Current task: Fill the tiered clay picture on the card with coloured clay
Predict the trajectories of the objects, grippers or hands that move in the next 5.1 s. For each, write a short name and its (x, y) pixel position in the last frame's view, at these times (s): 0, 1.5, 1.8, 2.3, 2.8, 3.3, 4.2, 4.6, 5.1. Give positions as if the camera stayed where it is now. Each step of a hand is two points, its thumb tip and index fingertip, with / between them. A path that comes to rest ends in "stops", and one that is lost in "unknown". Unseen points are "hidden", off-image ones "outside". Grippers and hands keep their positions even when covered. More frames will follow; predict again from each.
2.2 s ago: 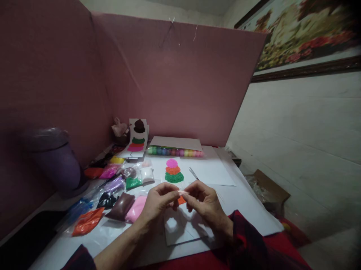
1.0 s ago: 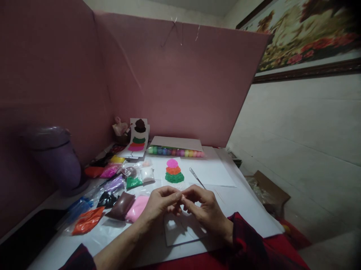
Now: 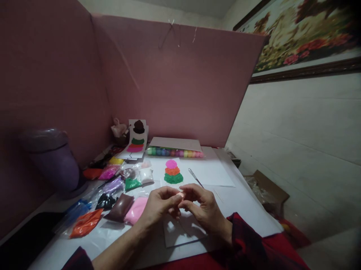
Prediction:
left hand: (184, 195)/(182, 198) (182, 192)/(182, 195) (183, 194)/(182, 195) (182, 191)/(183, 192) (179, 189)/(178, 188) (185, 194)/(184, 196) (183, 192)/(182, 195) stops
right hand: (181, 203)/(180, 193) (182, 199)/(182, 198) (183, 198)/(182, 195) (183, 197)/(183, 197) (187, 188)/(188, 190) (183, 198)/(181, 197) (184, 198)/(182, 200) (184, 197)/(183, 197) (182, 200)/(181, 196)

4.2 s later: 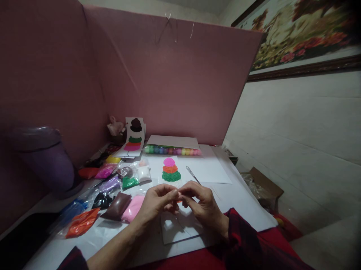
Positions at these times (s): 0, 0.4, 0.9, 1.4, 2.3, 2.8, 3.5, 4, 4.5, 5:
small piece of pale pink clay: (179, 194) (179, 191) (179, 190) (179, 192) (180, 191) (180, 194) (179, 191) (180, 192) (177, 185) (180, 192)
left hand: (180, 190)/(179, 193) (178, 188)/(177, 191) (179, 189)/(178, 193) (178, 187)/(180, 192) (181, 193)/(182, 189) (181, 192)/(178, 195) (182, 192)/(181, 192) (179, 189)/(179, 191) (172, 185)/(171, 185) (182, 191)/(179, 195)
right hand: (181, 195)/(180, 198) (181, 195)/(180, 195) (180, 198)/(178, 193) (181, 194)/(180, 196) (178, 198)/(179, 193) (179, 196)/(180, 197) (178, 199)/(180, 192) (180, 196)/(180, 196) (184, 184)/(186, 186) (179, 197)/(180, 195)

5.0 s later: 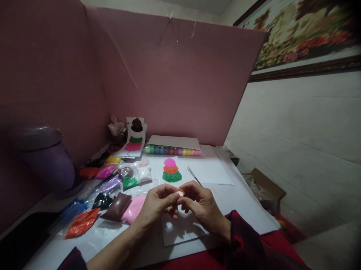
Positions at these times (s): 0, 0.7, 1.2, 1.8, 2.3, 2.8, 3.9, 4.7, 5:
small piece of pale pink clay: (180, 194) (179, 185) (182, 191) (180, 191) (180, 190) (181, 196) stops
left hand: (182, 192)/(180, 196) (173, 184)/(171, 184) (182, 192)/(181, 194) (179, 190)/(176, 191) (178, 189)/(177, 184) (183, 194)/(188, 194) (181, 189)/(181, 193) (180, 190)/(184, 190) (182, 193)/(183, 196)
right hand: (180, 198)/(181, 197) (185, 185)/(188, 186) (180, 197)/(181, 191) (182, 192)/(184, 191) (183, 189)/(183, 187) (183, 196)/(181, 193) (185, 193)/(181, 194) (182, 198)/(180, 195) (182, 201)/(181, 198)

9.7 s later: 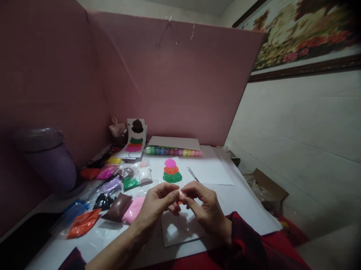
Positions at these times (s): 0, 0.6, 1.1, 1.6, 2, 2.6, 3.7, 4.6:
left hand: (181, 191)/(181, 190) (180, 192)/(181, 191) (181, 191)/(181, 193) (181, 192)/(181, 192) (181, 191)/(180, 191) (177, 189)/(174, 188) (181, 193)/(181, 196) (183, 192)/(183, 191)

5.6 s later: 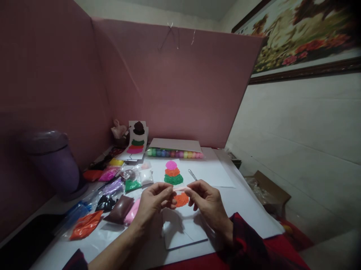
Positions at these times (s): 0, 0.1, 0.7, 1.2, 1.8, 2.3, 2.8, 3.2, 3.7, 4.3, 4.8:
small piece of pale pink clay: (179, 190) (180, 192) (183, 196) (181, 192) (182, 196) stops
left hand: (176, 187)/(174, 187) (178, 189)/(176, 190) (183, 193)/(183, 199) (179, 190)/(177, 189) (181, 191)/(182, 198) (182, 194)/(179, 196) (181, 190)/(181, 196) stops
right hand: (187, 190)/(187, 192) (186, 190)/(187, 193) (182, 200)/(181, 200) (185, 190)/(186, 192) (181, 200)/(181, 197) (181, 201)/(179, 197) (184, 200)/(181, 199) (183, 199)/(182, 199) (183, 199)/(181, 199) (183, 199)/(181, 194) (184, 199)/(183, 199)

